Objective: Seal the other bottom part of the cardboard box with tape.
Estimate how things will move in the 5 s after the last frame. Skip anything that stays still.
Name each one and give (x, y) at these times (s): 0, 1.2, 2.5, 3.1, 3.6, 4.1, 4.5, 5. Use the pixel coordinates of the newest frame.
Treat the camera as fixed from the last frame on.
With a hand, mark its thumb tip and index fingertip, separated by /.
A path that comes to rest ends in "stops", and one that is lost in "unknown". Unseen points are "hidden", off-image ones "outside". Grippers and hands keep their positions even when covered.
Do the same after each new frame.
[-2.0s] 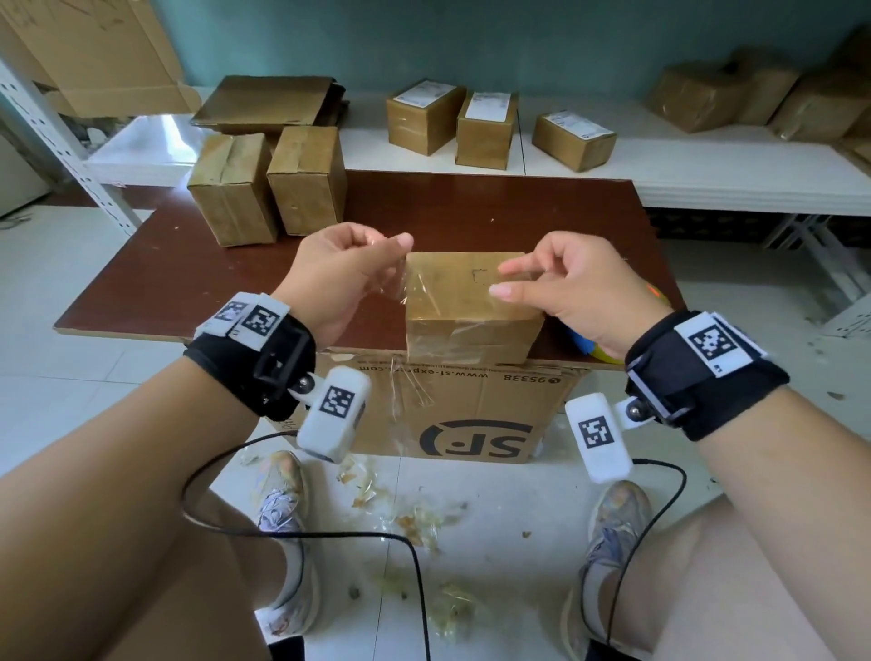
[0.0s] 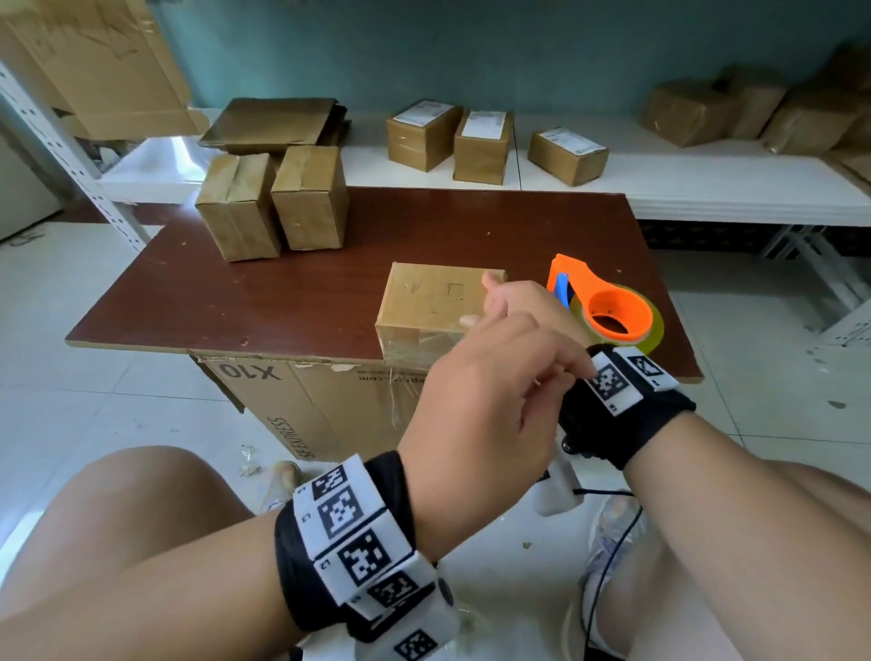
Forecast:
taped brown cardboard box: (435, 313) (435, 313) (435, 313) (435, 313) (435, 313) (430, 322) (397, 200) (453, 186)
long clear tape strip: hidden (443, 270) (436, 262) (443, 291) (443, 294) (452, 292) hidden hidden
left hand: (540, 373)/(564, 370) (413, 232)/(414, 235) (325, 241)/(311, 223) (345, 282)/(335, 274) (367, 297)/(343, 291) (383, 307)/(360, 305) (387, 227)/(419, 242) (412, 161)/(446, 197)
right hand: (492, 305)/(490, 318) (480, 306)/(518, 315) (549, 266)/(555, 270) (539, 280)/(555, 275) (526, 291)/(541, 285) (536, 302)/(532, 284) (553, 202)/(510, 209) (605, 179)/(547, 214)

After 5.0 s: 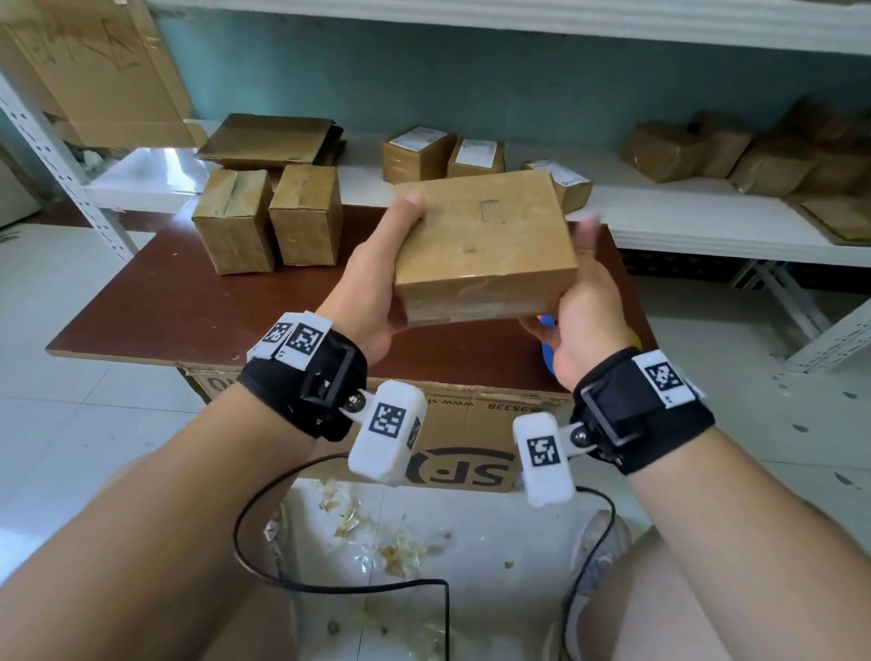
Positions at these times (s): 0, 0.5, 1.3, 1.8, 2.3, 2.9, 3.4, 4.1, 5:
taped brown cardboard box: (485, 247) (536, 248) (453, 263) (441, 252) (460, 275) (478, 265) (465, 265) (480, 270) (462, 276)
left hand: (416, 192)/(444, 224) (478, 251)/(466, 264) (451, 223)/(482, 246) (441, 229)/(442, 248) (454, 245)/(437, 266) (429, 217)/(436, 231) (444, 219)/(425, 234) (446, 236)/(429, 233) (400, 237)/(425, 261)
right hand: (594, 216)/(539, 245) (502, 247)/(557, 223) (501, 240)/(509, 206) (494, 242)/(496, 215) (465, 243)/(472, 254) (474, 239)/(497, 277) (509, 220)/(510, 273) (532, 218)/(531, 276) (504, 227)/(498, 281)

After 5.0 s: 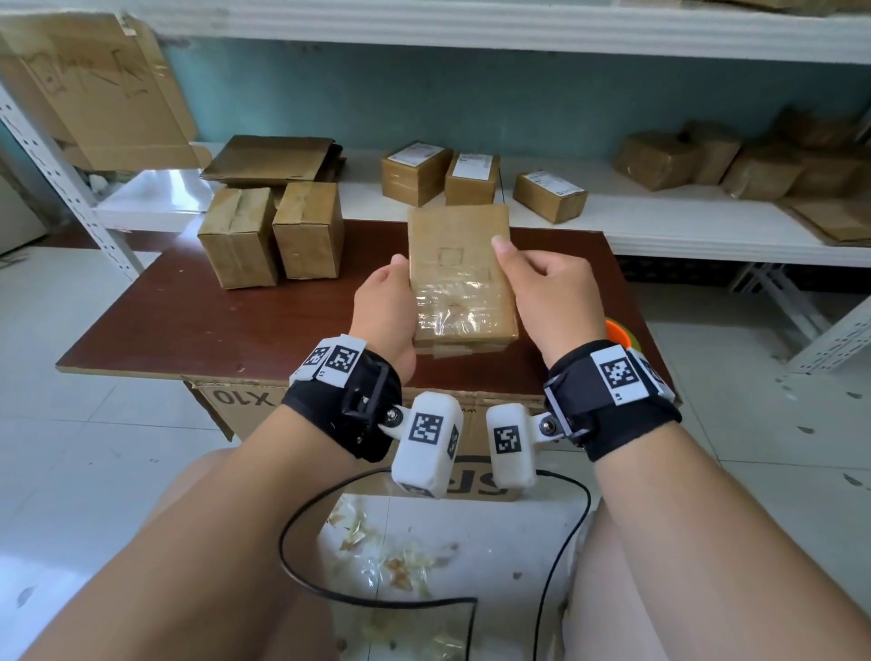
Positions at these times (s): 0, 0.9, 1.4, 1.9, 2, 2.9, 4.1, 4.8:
taped brown cardboard box: (461, 278) (450, 268) (481, 268) (466, 266) (461, 270) (494, 286) (500, 214) (518, 223)
left hand: (400, 247)/(426, 270) (459, 231)/(432, 255) (488, 294)/(437, 247) (454, 239)/(424, 245) (442, 239)/(420, 250) (430, 240)/(463, 273) (422, 199)/(462, 211) (493, 189)/(516, 211)
right hand: (500, 235)/(497, 286) (475, 251)/(486, 215) (514, 229)/(501, 223) (502, 223)/(487, 227) (457, 249)/(470, 235) (476, 273)/(519, 265) (508, 174)/(517, 192) (536, 213)/(540, 214)

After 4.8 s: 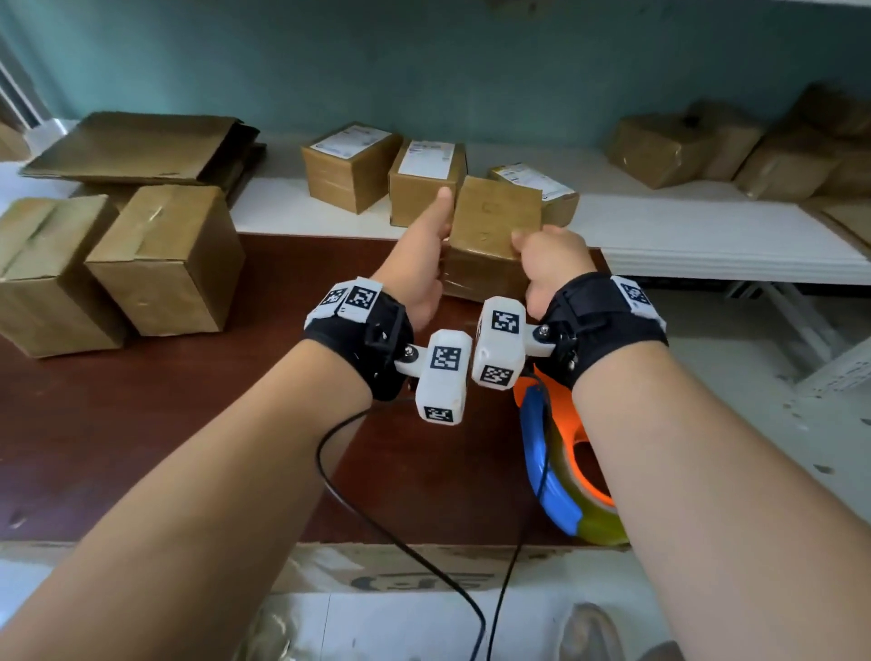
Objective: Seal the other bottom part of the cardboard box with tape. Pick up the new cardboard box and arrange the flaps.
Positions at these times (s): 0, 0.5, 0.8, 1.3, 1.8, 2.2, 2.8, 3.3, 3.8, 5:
cardboard box with holes: (169, 259) (169, 259) (169, 259) (169, 259) (195, 258) (307, 328) (383, 414) (367, 413) (363, 444) (335, 417)
left hand: (450, 199)/(485, 231) (362, 198)/(355, 205) (191, 283)/(222, 291) (52, 234)/(99, 253) (110, 222)/(138, 247) (216, 301)/(246, 312) (287, 420)/(334, 422) (293, 381)/(293, 391) (186, 403)/(229, 407) (314, 371)/(315, 406)
right hand: (515, 233)/(520, 232) (483, 226)/(485, 210) (331, 283)/(332, 263) (188, 267)/(199, 252) (185, 254)/(188, 231) (335, 311)/(344, 274) (373, 385)/(410, 389) (402, 413)/(395, 427) (505, 389)/(506, 389) (354, 366)/(381, 375)

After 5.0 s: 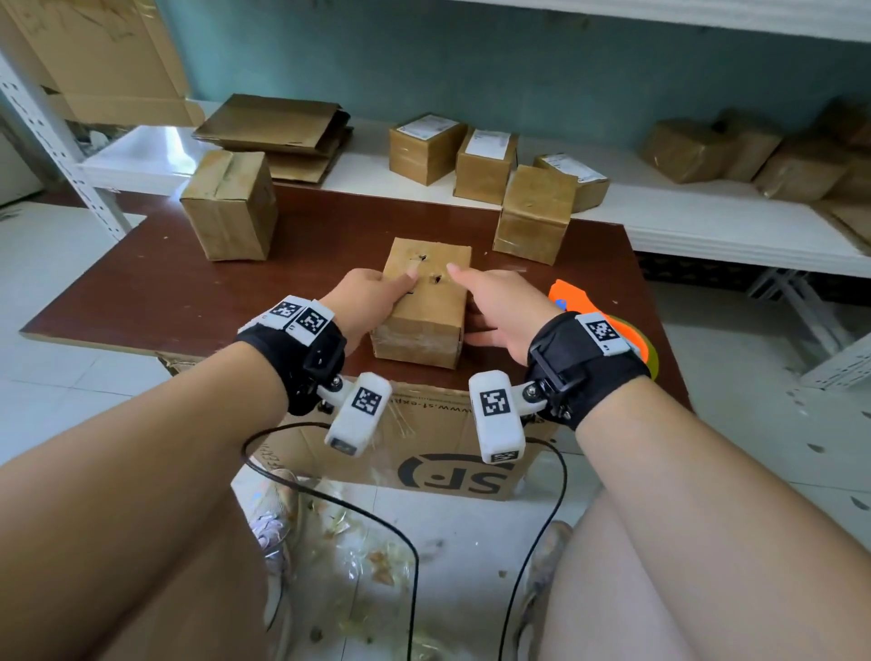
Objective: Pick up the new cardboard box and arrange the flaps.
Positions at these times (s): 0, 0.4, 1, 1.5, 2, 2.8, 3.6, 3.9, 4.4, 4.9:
cardboard box with holes: (423, 301) (420, 301) (417, 300) (415, 305) (433, 299) (457, 271) (455, 285) (445, 293) (436, 299) (433, 301)
left hand: (414, 268)/(408, 296) (401, 252)/(399, 296) (403, 267)/(399, 308) (404, 272)/(395, 318) (412, 268)/(405, 310) (463, 284)/(416, 234) (466, 294)/(424, 241) (458, 281)/(433, 253) (443, 269)/(422, 265) (409, 230)/(386, 265)
right hand: (444, 262)/(453, 281) (449, 256)/(459, 282) (411, 273)/(456, 302) (421, 255)/(474, 290) (439, 261)/(487, 294) (475, 222)/(505, 224) (462, 238)/(504, 254) (489, 220)/(511, 262) (450, 273)/(491, 243) (525, 299)/(564, 315)

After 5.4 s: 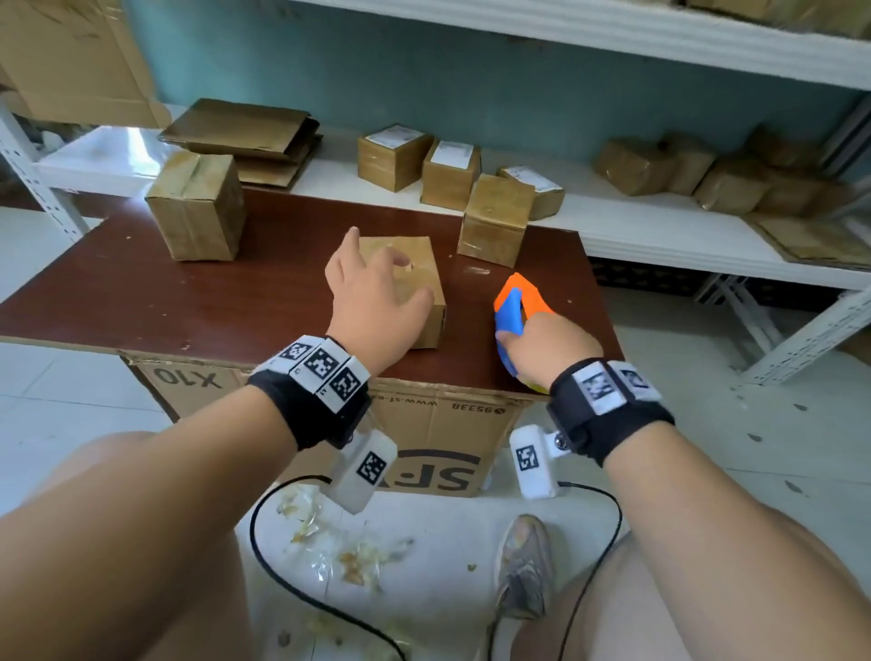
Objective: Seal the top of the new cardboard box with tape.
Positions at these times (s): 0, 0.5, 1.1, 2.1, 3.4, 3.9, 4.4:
orange and blue tape dispenser: (528, 330) (461, 263) (432, 298) (437, 319) (531, 296) (551, 314) (551, 314)
short clear tape strip: hidden hidden hidden (363, 297) (465, 305) (406, 300) (388, 273)
left hand: (423, 286)/(410, 262) (425, 256)/(470, 296) (387, 224)/(414, 247) (364, 263)/(375, 277) (451, 288)/(450, 295) (417, 270)/(415, 276) (366, 245)/(367, 239)
right hand: (503, 327)/(530, 354) (499, 246)/(468, 259) (431, 271)/(452, 318) (427, 313)/(494, 342) (517, 286)/(560, 317) (419, 270)/(415, 289) (394, 263)/(417, 278)

